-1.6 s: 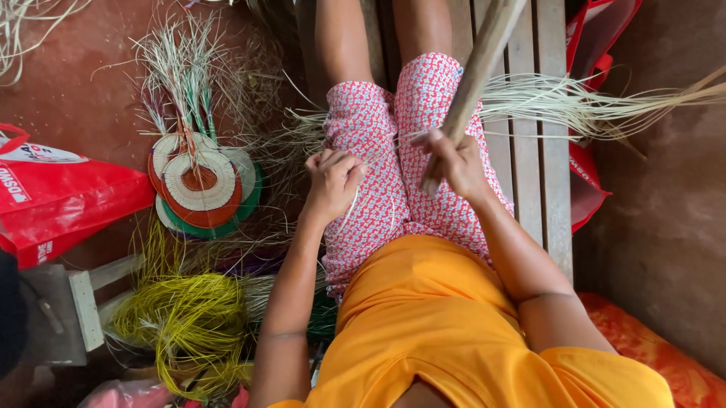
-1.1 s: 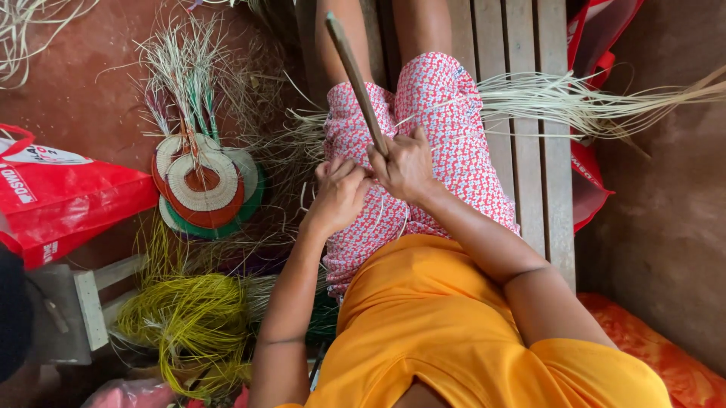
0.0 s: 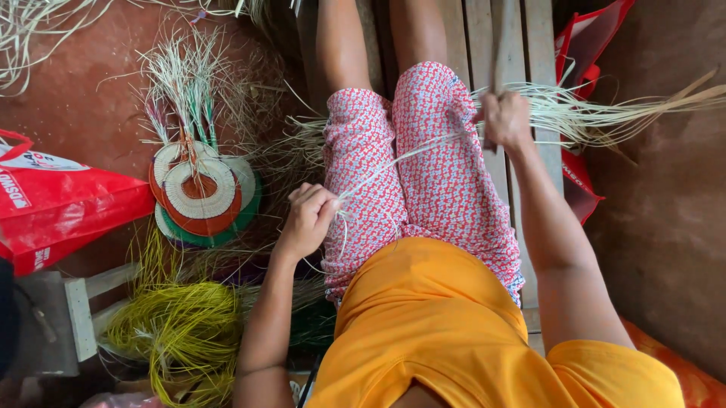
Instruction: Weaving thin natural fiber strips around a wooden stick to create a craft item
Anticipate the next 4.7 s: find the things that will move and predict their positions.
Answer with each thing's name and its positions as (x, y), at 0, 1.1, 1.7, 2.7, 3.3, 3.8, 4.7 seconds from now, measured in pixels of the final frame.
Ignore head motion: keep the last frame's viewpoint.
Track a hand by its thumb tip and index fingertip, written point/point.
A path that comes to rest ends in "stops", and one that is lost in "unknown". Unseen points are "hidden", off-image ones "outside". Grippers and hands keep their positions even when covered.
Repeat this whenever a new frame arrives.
flat wooden stick: (499, 62) (340, 127) (576, 30) (356, 95) (565, 27) (352, 102) hidden
pale fiber strip: (403, 158) (395, 134) (439, 162) (429, 132) (410, 175) (429, 147) (391, 170)
left hand: (342, 201)/(340, 209) (373, 189)/(375, 185) (374, 203)/(369, 210) (386, 184)/(388, 187) (327, 226)/(328, 231) (374, 194)/(375, 198) (225, 200)/(207, 182)
right hand: (481, 98)/(481, 114) (369, 171)/(381, 178) (541, 85)/(547, 67) (378, 157)/(392, 168) (527, 77)/(535, 85) (364, 166)/(380, 179) (423, 115)/(423, 125)

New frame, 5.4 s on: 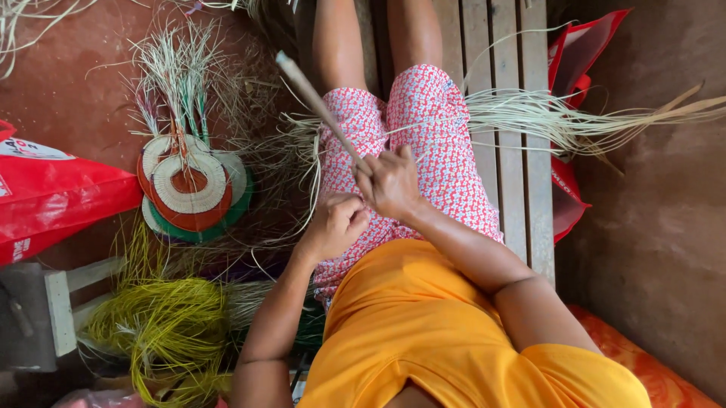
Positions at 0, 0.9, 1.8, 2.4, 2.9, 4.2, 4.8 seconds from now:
flat wooden stick: (323, 113) (315, 169) (480, 48) (314, 142) (332, 111) (314, 131) (503, 45)
pale fiber strip: (369, 202) (358, 218) (398, 176) (360, 197) (367, 207) (391, 188) (366, 197)
left hand: (366, 217)/(358, 222) (372, 225)/(367, 230) (262, 294)/(250, 309) (360, 213)/(359, 216) (360, 223)/(361, 230) (356, 226)/(356, 232) (234, 294)/(239, 301)
right hand: (358, 167)/(370, 174) (359, 202)/(361, 203) (470, 88)/(468, 95) (354, 183)/(366, 187) (367, 158)/(375, 161) (350, 198)/(357, 202) (478, 82)/(484, 88)

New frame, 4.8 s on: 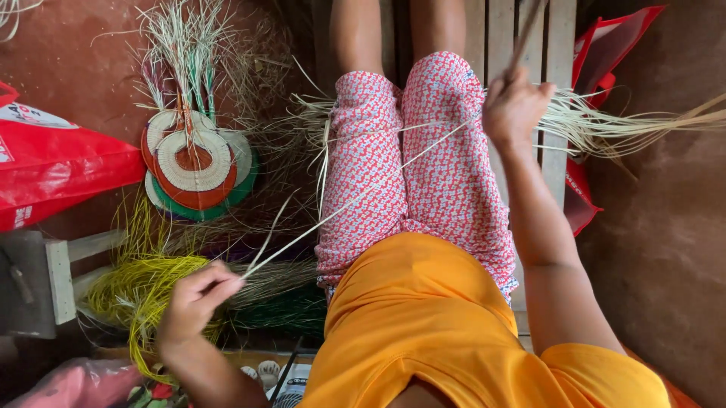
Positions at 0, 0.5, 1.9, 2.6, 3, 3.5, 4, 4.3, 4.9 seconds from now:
flat wooden stick: (524, 40) (385, 70) (386, 75) (556, 48) (381, 78) (361, 85) (541, 51) (465, 63) (426, 56)
pale fiber strip: hidden hidden (382, 161) (424, 164) (371, 188) (384, 177) (416, 174) (407, 149) (406, 178)
left hand: (235, 279)/(240, 286) (295, 175)/(293, 163) (377, 165)/(379, 167) (349, 208)/(345, 210) (373, 189)/(369, 192) (378, 188)/(375, 193) (344, 225)/(334, 232) (343, 172)/(351, 153) (386, 204)/(388, 214)
right hand: (496, 76)/(500, 82) (404, 129)/(402, 127) (381, 140)/(391, 159) (537, 78)/(535, 86) (404, 151)/(407, 152) (379, 146)/(390, 159) (519, 81)/(512, 89) (457, 110)/(455, 108) (424, 112)/(426, 106)

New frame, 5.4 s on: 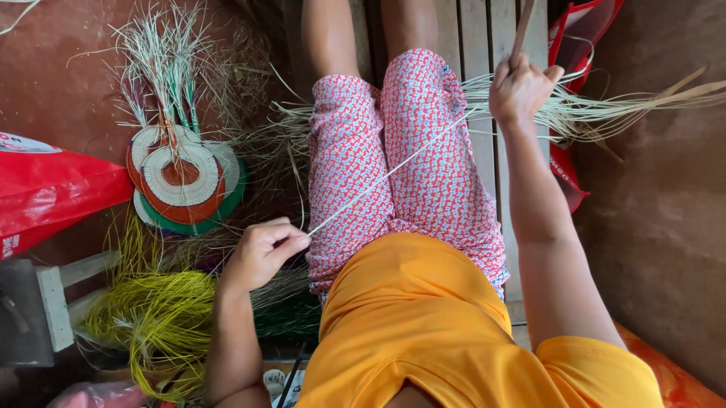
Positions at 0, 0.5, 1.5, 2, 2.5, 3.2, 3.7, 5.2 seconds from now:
flat wooden stick: (522, 29) (306, 108) (365, 56) (341, 82) (502, 25) (332, 78) (461, 5) outside
pale fiber strip: (394, 171) (415, 146) (283, 189) (369, 176) (400, 169) (365, 189) (299, 192) (398, 134)
left hand: (308, 240)/(309, 242) (355, 196)/(355, 206) (351, 167)/(350, 151) (369, 182)/(371, 189) (319, 240)/(319, 244) (356, 203)/(355, 209) (262, 228)/(262, 224) (350, 185)/(355, 189)
right hand: (503, 60)/(501, 66) (344, 166)/(358, 174) (388, 124)/(393, 133) (372, 137)/(379, 147) (492, 62)/(491, 73) (368, 141)/(373, 144) (449, 66)/(457, 77) (545, 29)/(543, 45)

